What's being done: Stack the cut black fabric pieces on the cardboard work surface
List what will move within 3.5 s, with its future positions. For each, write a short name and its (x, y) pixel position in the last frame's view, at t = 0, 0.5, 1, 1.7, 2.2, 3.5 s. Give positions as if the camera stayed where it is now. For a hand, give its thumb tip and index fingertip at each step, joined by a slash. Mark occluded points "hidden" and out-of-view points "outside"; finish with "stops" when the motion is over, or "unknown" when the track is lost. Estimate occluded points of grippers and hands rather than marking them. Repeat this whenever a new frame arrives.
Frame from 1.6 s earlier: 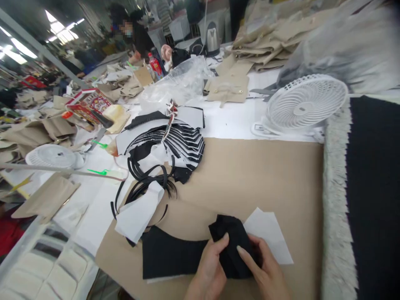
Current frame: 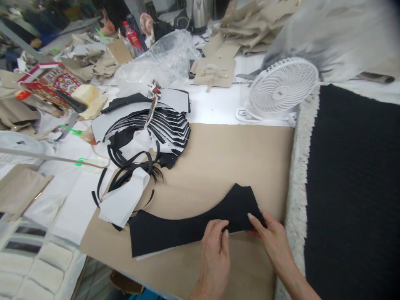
curved black fabric piece: (195, 228) (198, 228) (197, 227) (193, 232) (193, 240) (190, 254)
left hand: (226, 230)/(232, 224) (224, 232)/(232, 217) (224, 234)/(235, 221) (218, 237)/(225, 225) (217, 255)/(230, 244) (204, 269)/(209, 257)
right hand: (251, 214)/(248, 208) (254, 214)/(252, 209) (253, 212)/(252, 210) (252, 212)/(253, 211) (255, 220)/(255, 222) (229, 280)/(223, 268)

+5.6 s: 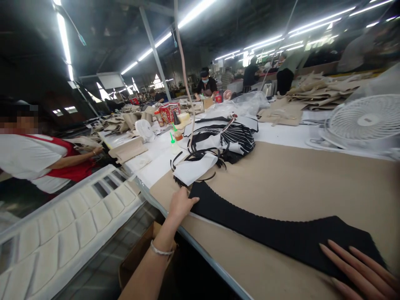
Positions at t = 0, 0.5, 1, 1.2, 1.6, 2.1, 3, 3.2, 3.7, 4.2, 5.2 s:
curved black fabric piece: (262, 230) (260, 229) (281, 237) (287, 240) (269, 233) (266, 232) (273, 233) (272, 232) (275, 232) (275, 231) (267, 234)
left hand: (197, 198)/(190, 195) (196, 196)/(190, 189) (251, 236)/(263, 227) (259, 245)/(269, 237) (265, 258)/(275, 242) (230, 239)/(234, 226) (231, 237)/(232, 223) (233, 228)/(220, 207) (239, 237)/(250, 227) (241, 237)/(241, 221) (217, 214)/(214, 206)

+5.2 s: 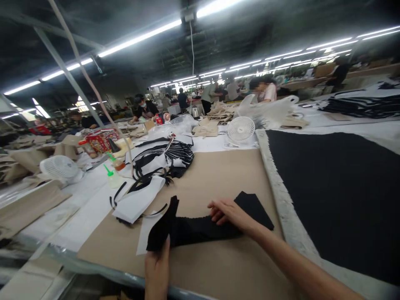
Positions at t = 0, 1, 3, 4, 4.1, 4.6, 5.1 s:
left hand: (165, 235)/(163, 228) (192, 249)/(193, 225) (184, 249)/(190, 229) (185, 254)/(187, 229) (185, 252)/(188, 228) (187, 248)/(187, 228) (187, 250)/(188, 230)
right hand: (211, 198)/(207, 209) (227, 224)/(219, 215) (269, 229)/(255, 210) (261, 222)/(242, 218) (261, 221)/(240, 218) (255, 219)/(246, 221) (256, 239)/(242, 224)

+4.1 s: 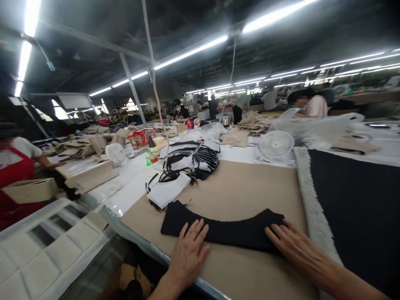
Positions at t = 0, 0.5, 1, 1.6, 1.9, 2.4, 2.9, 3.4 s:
right hand: (290, 245)/(265, 234) (284, 240)/(271, 239) (281, 260)/(267, 240) (274, 251)/(251, 234) unknown

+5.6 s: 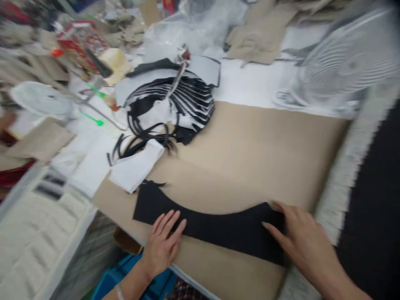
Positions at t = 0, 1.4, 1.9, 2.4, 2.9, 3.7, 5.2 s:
curved black fabric piece: (209, 227) (206, 227) (213, 239) (213, 238) (212, 236) (190, 217) (189, 214)
white pattern piece: hidden (240, 259) (258, 240) (266, 221) stops
left hand: (181, 236)/(190, 221) (241, 255)/(242, 245) (235, 260)/(232, 238) (226, 255)/(234, 244) (215, 236)/(224, 234) (202, 202)/(202, 199) (187, 197)/(193, 195)

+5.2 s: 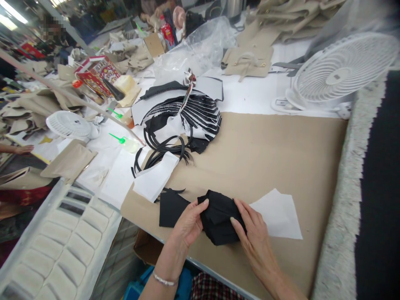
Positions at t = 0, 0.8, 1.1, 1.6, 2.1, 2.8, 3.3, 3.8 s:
curved black fabric piece: (211, 217) (212, 217) (213, 217) (213, 220) (238, 225) (232, 222) (234, 222) (231, 220)
left hand: (210, 201)/(214, 199) (213, 199)/(215, 199) (213, 198)/(216, 199) (249, 199)/(260, 205) (219, 222)/(209, 210) (174, 209)/(165, 203) (175, 209)/(169, 201) (209, 256)/(214, 244)
right hand: (234, 220)/(234, 200) (232, 215)/(232, 219) (231, 215)/(232, 218) (257, 242)/(267, 208) (299, 222)/(296, 217) (298, 220)/(300, 223) unknown

